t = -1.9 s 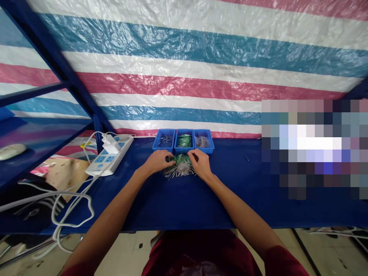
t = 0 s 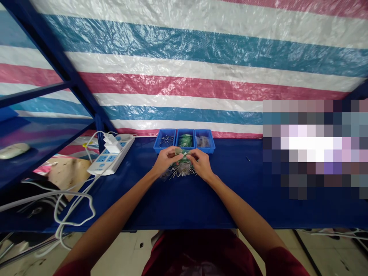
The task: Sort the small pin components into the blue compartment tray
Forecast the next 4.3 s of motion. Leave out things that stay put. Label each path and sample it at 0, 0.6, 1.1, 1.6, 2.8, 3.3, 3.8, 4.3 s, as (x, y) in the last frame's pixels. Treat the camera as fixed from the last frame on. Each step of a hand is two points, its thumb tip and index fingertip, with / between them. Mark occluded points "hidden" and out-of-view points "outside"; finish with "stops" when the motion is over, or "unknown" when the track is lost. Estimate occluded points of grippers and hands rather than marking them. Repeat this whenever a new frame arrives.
left hand: (183, 156)/(182, 152) (183, 154)/(183, 152) (181, 152)/(177, 145) (180, 152)/(179, 148) (181, 152)/(180, 151) (180, 152)/(178, 148) (182, 153)/(181, 145) (182, 155)/(180, 151)
right hand: (187, 154)/(187, 158) (190, 154)/(186, 153) (191, 155)/(184, 151) (193, 153)/(187, 149) (190, 157)/(183, 152) (193, 154)/(186, 148) (193, 152)/(188, 147) (189, 153)/(188, 153)

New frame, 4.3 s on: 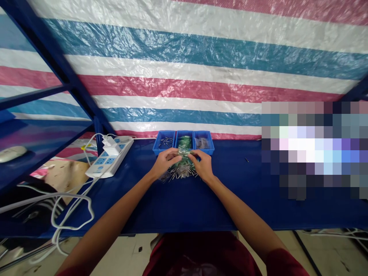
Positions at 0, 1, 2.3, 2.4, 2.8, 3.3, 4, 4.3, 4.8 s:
small green plastic bag: (185, 156) (182, 153) (185, 143) stops
left hand: (182, 157)/(180, 153) (166, 144)/(169, 149) (174, 153)/(177, 146) (167, 163)/(170, 154) (163, 186)/(163, 168) (174, 171)/(174, 161) (167, 167)/(172, 162) (169, 166)/(171, 166) (170, 159)/(171, 161)
right hand: (189, 155)/(188, 155) (189, 153)/(190, 156) (194, 159)/(194, 156) (194, 162)/(194, 157) (185, 183)/(191, 162) (182, 174)/(189, 158) stops

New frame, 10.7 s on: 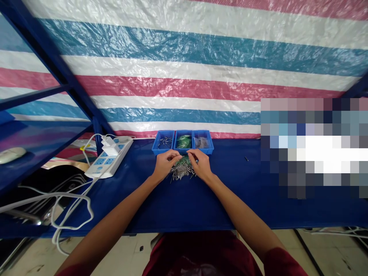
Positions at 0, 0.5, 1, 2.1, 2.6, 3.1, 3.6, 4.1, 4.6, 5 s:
small metal pin: (182, 156) (181, 155) (165, 143) hidden hidden hidden hidden hidden hidden hidden
small clear plastic bag: hidden hidden hidden (181, 168) (182, 159) (182, 155) (183, 158) stops
left hand: (182, 156)/(180, 158) (181, 155)/(180, 155) (167, 141)/(167, 147) (183, 171)/(178, 168) (182, 162)/(180, 155) (180, 156)/(178, 162) (181, 158)/(181, 158) stops
right hand: (189, 154)/(185, 153) (185, 156)/(184, 158) (192, 151)/(188, 152) (187, 165)/(187, 165) (189, 154)/(189, 156) (189, 155)/(184, 151) (186, 156)/(184, 157) (186, 157)/(182, 158) (185, 157)/(183, 159) (187, 156)/(182, 154)

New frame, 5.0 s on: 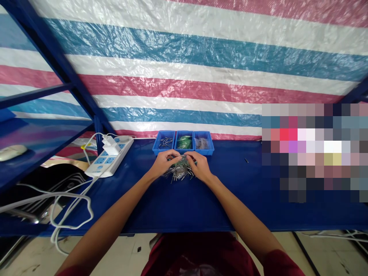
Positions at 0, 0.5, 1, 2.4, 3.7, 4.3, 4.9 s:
small clear plastic bag: (183, 159) (182, 161) (183, 161) (180, 156) (171, 144) hidden hidden
left hand: (182, 158)/(180, 159) (182, 156)/(178, 164) (182, 157)/(178, 163) (183, 159)/(181, 158) (172, 147)/(171, 148) (182, 165)/(178, 163) (183, 165)/(177, 166)
right hand: (188, 157)/(183, 155) (186, 158)/(182, 158) (187, 157)/(182, 159) (186, 160)/(181, 154) (191, 152)/(187, 152) (190, 159)/(189, 161) (190, 158)/(188, 161)

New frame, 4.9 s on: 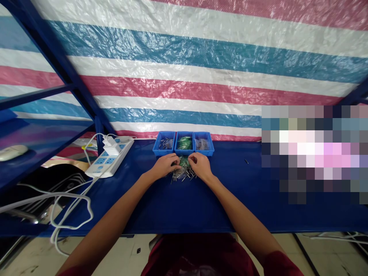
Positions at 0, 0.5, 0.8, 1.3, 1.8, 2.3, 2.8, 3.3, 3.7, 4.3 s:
left hand: (183, 166)/(177, 166) (180, 157)/(177, 157) (182, 159)/(180, 157) (181, 157)/(179, 149) (182, 158)/(180, 156) (181, 156)/(181, 158) (180, 154)/(180, 155) (183, 160)/(181, 164) (180, 153)/(181, 161) (180, 156)/(179, 152)
right hand: (190, 159)/(188, 162) (184, 159)/(183, 161) (186, 158)/(184, 161) (188, 158)/(184, 150) (188, 157)/(183, 155) (187, 158)/(184, 158) (187, 158)/(183, 158) (191, 158)/(182, 155) (186, 160)/(182, 159) (188, 158)/(183, 154)

